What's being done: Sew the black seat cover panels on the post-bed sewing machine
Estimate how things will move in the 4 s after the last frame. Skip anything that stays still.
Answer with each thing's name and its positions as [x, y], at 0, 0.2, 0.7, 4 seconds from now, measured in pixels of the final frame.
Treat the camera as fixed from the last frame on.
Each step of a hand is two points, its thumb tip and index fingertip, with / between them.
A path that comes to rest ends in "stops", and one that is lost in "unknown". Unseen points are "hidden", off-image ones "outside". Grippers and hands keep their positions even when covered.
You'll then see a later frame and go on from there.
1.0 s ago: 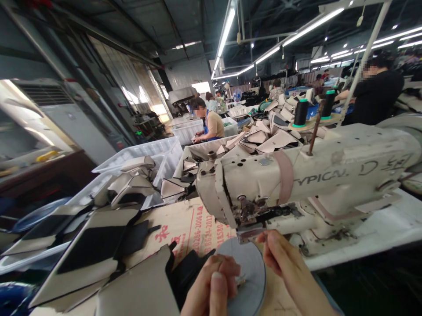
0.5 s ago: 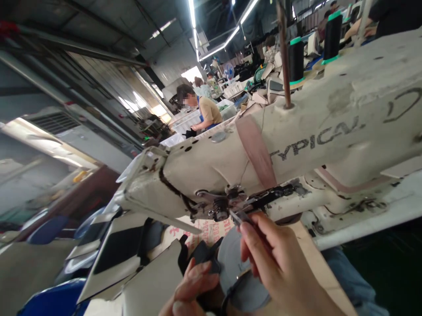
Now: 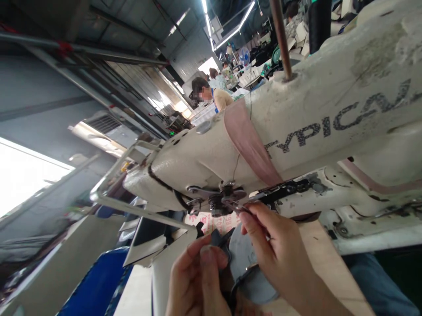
small metal thread snips: [236, 207] [234, 207] [235, 201] [242, 266]
right hand: [246, 220]/[240, 226] [246, 218]/[237, 220] [247, 213]/[238, 215] [243, 232]/[237, 229]

